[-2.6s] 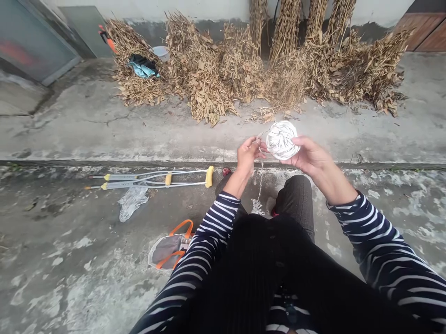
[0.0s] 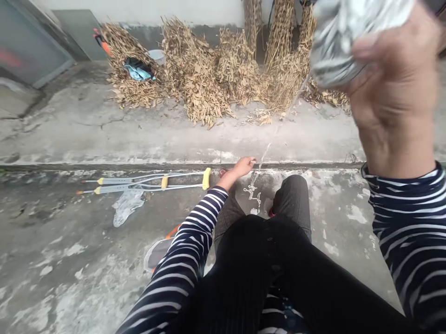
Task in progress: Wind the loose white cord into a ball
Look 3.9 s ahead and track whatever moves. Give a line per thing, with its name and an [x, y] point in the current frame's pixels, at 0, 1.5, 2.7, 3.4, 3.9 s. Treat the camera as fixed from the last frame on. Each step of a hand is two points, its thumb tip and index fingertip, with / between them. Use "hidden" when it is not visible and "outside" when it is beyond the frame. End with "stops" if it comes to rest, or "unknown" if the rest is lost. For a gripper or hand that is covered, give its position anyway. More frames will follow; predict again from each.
ball of white cord: [352, 35] [303, 137] [289, 121] [290, 103] [276, 161]
left hand: [257, 166]/[259, 164] [279, 169]/[273, 178] [278, 149]/[279, 153] [275, 168]/[270, 179] [262, 152]/[263, 160]
right hand: [336, 53]/[336, 7] [311, 144]/[292, 124] [287, 126]/[286, 108] [282, 119]/[289, 83] [282, 167]/[266, 156]

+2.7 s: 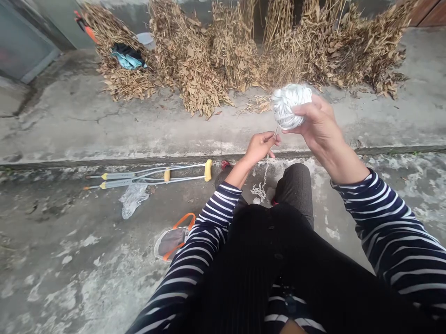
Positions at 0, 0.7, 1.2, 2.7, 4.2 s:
ball of white cord: [291, 106] [292, 84] [277, 149] [308, 51] [306, 18]
left hand: [280, 137]/[280, 141] [276, 157]/[272, 168] [262, 141]/[264, 149] [271, 153]/[270, 161] [265, 134]/[267, 126]
right hand: [289, 110]/[288, 90] [284, 103]/[291, 60] [284, 156]/[267, 145] [309, 66]/[303, 15] [319, 40]/outside

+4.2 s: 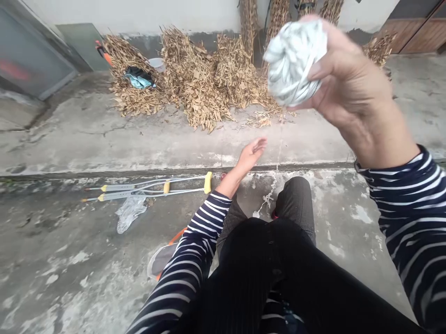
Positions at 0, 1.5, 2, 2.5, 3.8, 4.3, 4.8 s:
ball of white cord: [295, 62] hidden hidden [275, 90] [326, 58] hidden hidden
left hand: [264, 149]/[266, 141] [261, 174]/[263, 179] [257, 188]/[259, 190] [268, 166]/[267, 153] [267, 188]/[269, 196] [256, 201]/[256, 205] [262, 146]/[261, 138]

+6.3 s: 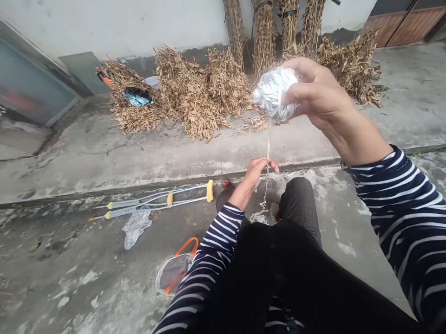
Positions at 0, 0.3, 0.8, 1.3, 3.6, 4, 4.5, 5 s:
ball of white cord: [276, 93] [283, 88] [280, 134] [277, 184] [274, 125] [291, 147] [325, 130] [380, 58]
left hand: [270, 161]/[271, 168] [273, 171]/[275, 178] [267, 181]/[269, 196] [249, 151]/[259, 159] [260, 168]/[260, 162] [276, 151]/[280, 151] [263, 180]/[263, 186] [258, 186]/[259, 185]
right hand: [277, 102]/[281, 74] [276, 103]/[287, 74] [279, 143]/[273, 129] [286, 191]/[269, 175] [281, 135]/[262, 118] [299, 151]/[280, 134] [331, 141]/[316, 114] unknown

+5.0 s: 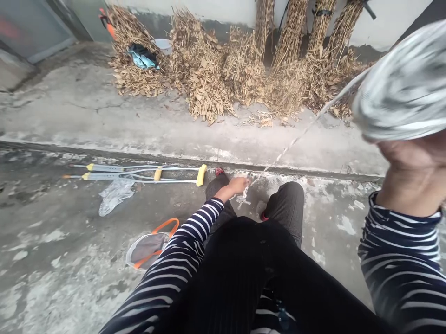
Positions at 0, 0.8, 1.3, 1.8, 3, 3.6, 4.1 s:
ball of white cord: [406, 85] [309, 163] [397, 127] hidden [278, 180] [281, 177] [282, 167]
left hand: [252, 182]/[253, 182] [255, 174]/[258, 178] [255, 189]/[255, 193] [264, 174]/[266, 163] [241, 122]/[243, 135] [262, 170]/[258, 175] [272, 165]/[273, 162]

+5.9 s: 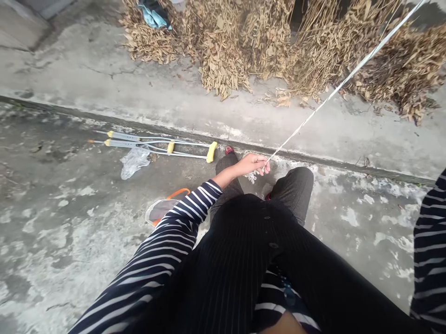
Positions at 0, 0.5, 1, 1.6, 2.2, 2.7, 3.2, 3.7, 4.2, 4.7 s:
ball of white cord: hidden hidden [351, 14] [320, 98] [307, 113] [308, 116] [293, 128] [282, 161] [297, 158] [365, 139]
left hand: [271, 165]/[268, 170] [290, 138]/[290, 139] [307, 70]/[312, 69] [284, 150]/[282, 157] [283, 158]/[283, 164] [284, 153]/[285, 150] [282, 158]/[278, 164] [275, 150]/[275, 155] [269, 164]/[263, 169] [263, 146]/[261, 151]

